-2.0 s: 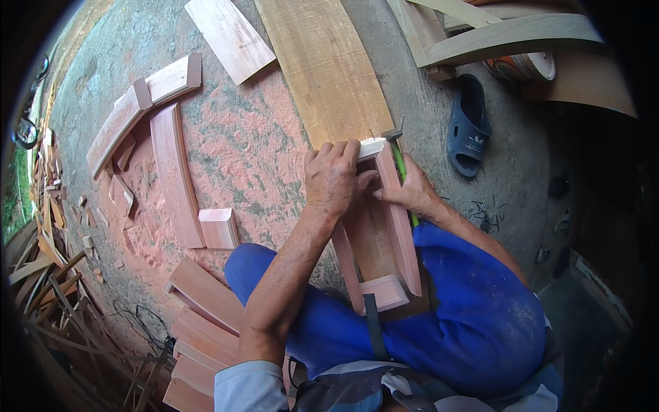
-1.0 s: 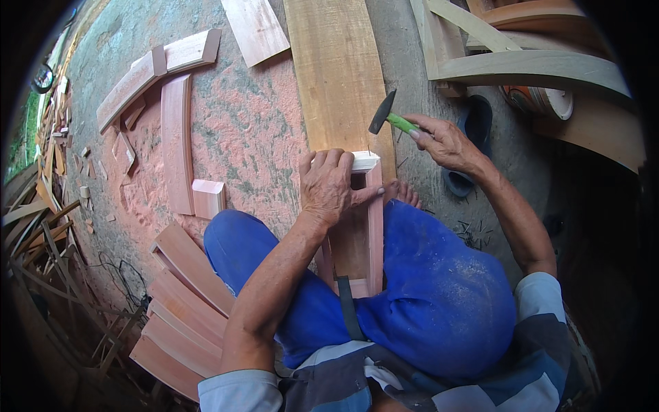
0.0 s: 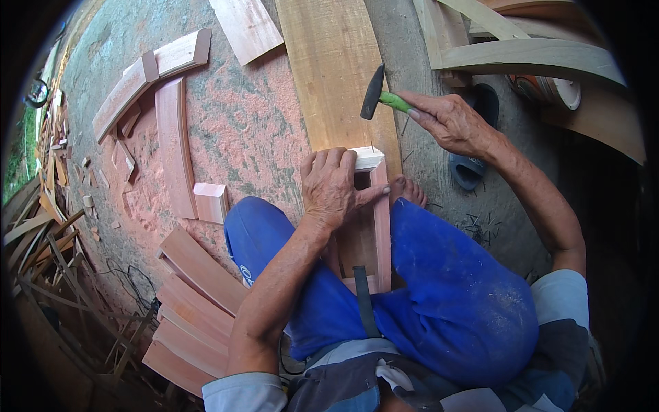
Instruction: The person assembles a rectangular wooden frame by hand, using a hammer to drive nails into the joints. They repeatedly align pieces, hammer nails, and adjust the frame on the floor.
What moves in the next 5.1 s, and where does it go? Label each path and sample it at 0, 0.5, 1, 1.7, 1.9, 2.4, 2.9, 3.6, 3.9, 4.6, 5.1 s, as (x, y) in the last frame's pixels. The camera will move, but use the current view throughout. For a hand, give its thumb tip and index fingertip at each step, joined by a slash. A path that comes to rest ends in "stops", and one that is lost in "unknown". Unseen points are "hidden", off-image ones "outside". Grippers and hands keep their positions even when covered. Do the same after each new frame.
hammer with green handle: (402, 105) (396, 235) (400, 225) (394, 118) (392, 96) (389, 74) (404, 37) (402, 132) (398, 133) (412, 76) (421, 128)
left hand: (385, 192)/(353, 157) (386, 198)/(351, 155) (386, 199)/(352, 157) (388, 202)/(353, 159) (386, 200)/(352, 157) (386, 199)/(353, 157) (386, 198)/(352, 157) (383, 199)/(357, 159) (382, 196)/(354, 157) (384, 197)/(355, 160) (343, 223)/(309, 191)
right hand: (410, 118)/(391, 93) (407, 237)/(378, 234) (414, 232)/(387, 223) (398, 102)/(379, 92) (401, 98)/(379, 86) (393, 80)/(375, 65) (407, 64)/(390, 48) (405, 105)/(385, 89) (409, 100)/(391, 83) (415, 92)/(406, 72) (409, 173)/(386, 150)

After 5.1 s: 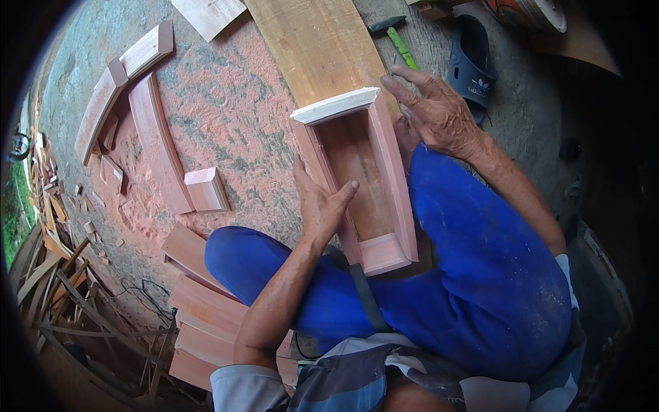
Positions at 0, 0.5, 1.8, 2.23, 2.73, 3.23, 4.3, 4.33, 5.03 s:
rectangular pink wooden frame: (357, 180) (356, 134) (233, 63) (350, 99) (365, 103) (318, 114) (368, 176) (370, 180) (369, 185)
left hand: (350, 177)/(306, 150) (341, 104)/(323, 86) (223, 82)/(219, 69) (301, 70)/(327, 69) (338, 85)/(350, 86) (258, 97)/(269, 75) (355, 115)/(333, 105) (358, 116)/(336, 104) (385, 132)/(352, 117)
right hand: (413, 110)/(382, 86) (337, 83)/(291, 68) (287, 130)/(301, 32) (359, 106)/(344, 68) (371, 99)/(370, 67) (350, 93)/(371, 47) (381, 132)/(389, 72) (381, 134)/(389, 75) (380, 151)/(382, 94)

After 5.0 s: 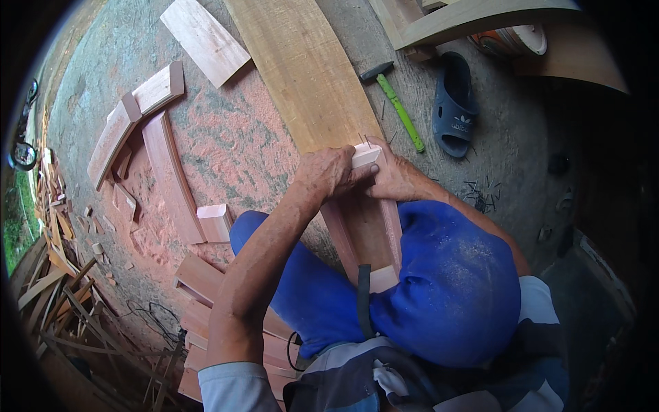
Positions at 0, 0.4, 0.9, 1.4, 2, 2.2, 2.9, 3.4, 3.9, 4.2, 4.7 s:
left hand: (375, 173)/(346, 160) (382, 185)/(347, 165) (383, 182)/(343, 166) (380, 184)/(340, 168) (346, 173)/(343, 167) stops
right hand: (371, 189)/(373, 136) (369, 198)/(372, 139) (391, 175)/(375, 142) (379, 155)/(371, 148) (378, 157)/(370, 146) (380, 161)/(367, 141) (378, 160)/(367, 151) (379, 159)/(366, 152) (380, 160)/(366, 151) (381, 160)/(365, 149) (380, 155)/(369, 137)

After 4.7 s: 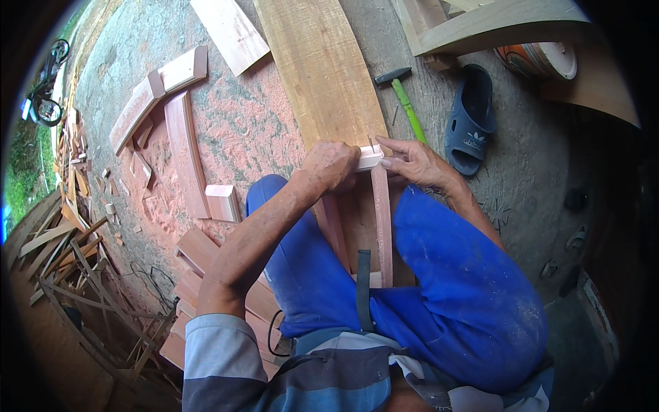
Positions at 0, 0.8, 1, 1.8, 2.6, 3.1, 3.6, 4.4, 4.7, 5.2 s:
hammer with green handle: (408, 109) (430, 195) (413, 189) (419, 166) (390, 34) (394, 101) (423, 169) (394, 94) (392, 46) (431, 144)
right hand: (382, 160)/(376, 140) (429, 202)/(424, 176) (420, 204)/(410, 176) (426, 174)/(416, 148) (406, 55)/(391, 45) (402, 103)/(388, 92) (432, 177)/(420, 160) (407, 98)/(388, 85) (422, 57)/(409, 48) (443, 152)/(429, 132)

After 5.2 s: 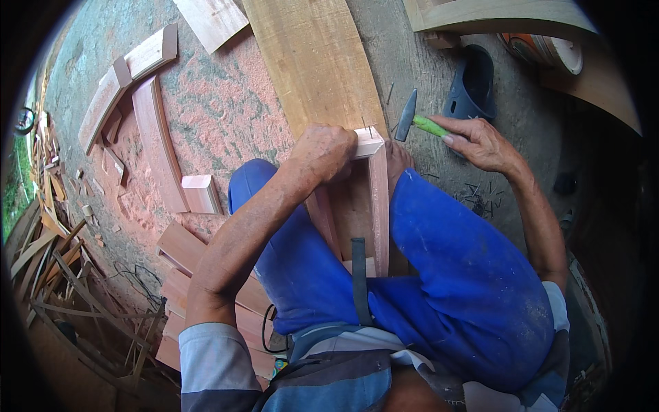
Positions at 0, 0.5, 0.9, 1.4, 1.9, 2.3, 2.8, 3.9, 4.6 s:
hammer with green handle: (432, 128) (422, 141) (411, 119) (391, 112) (420, 176) (412, 140) (386, 72) (407, 88) (421, 108)
left hand: (340, 161)/(339, 149) (339, 162)/(339, 149) (338, 161)/(337, 149) (339, 160)/(339, 149) (341, 160)/(339, 147) (340, 162)/(340, 149) (342, 161)/(342, 149) (343, 164)/(341, 152) (278, 131)/(287, 131)
right hand: (444, 136)/(428, 114) (433, 148)/(415, 125) (396, 151)/(388, 134) (376, 146)/(375, 131) (427, 192)/(405, 181) (424, 157)/(409, 128) (407, 59)/(382, 45) (406, 94)/(403, 76) (437, 142)/(440, 124)

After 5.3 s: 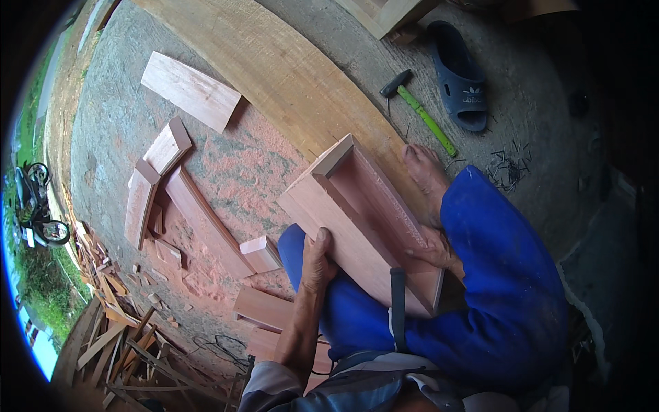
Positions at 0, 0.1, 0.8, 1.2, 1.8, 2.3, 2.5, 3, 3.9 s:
rectangular pink wooden frame: (362, 227) (357, 226) (382, 217) (385, 220) (391, 229) (372, 194) (369, 191) (374, 176) (374, 176)
small metal nail: (408, 130) (408, 130) (408, 130) (408, 130) (410, 119) (413, 109) (388, 108) (362, 115) hidden
left hand: (310, 225)/(324, 207) (322, 224)/(331, 205) (317, 209)/(316, 193) (346, 193)/(333, 179) (360, 205)/(346, 185) (332, 152)/(315, 132) (334, 128)/(327, 111) (314, 102)/(318, 99) (309, 98)/(311, 95)
right hand: (404, 152)/(405, 151) (404, 154)/(406, 152) (407, 150)/(408, 151) (424, 146)/(423, 142) (411, 143)/(407, 135) (415, 100)/(413, 101) (393, 101)/(391, 102) (368, 113)/(362, 114) (515, 157)/(515, 157)

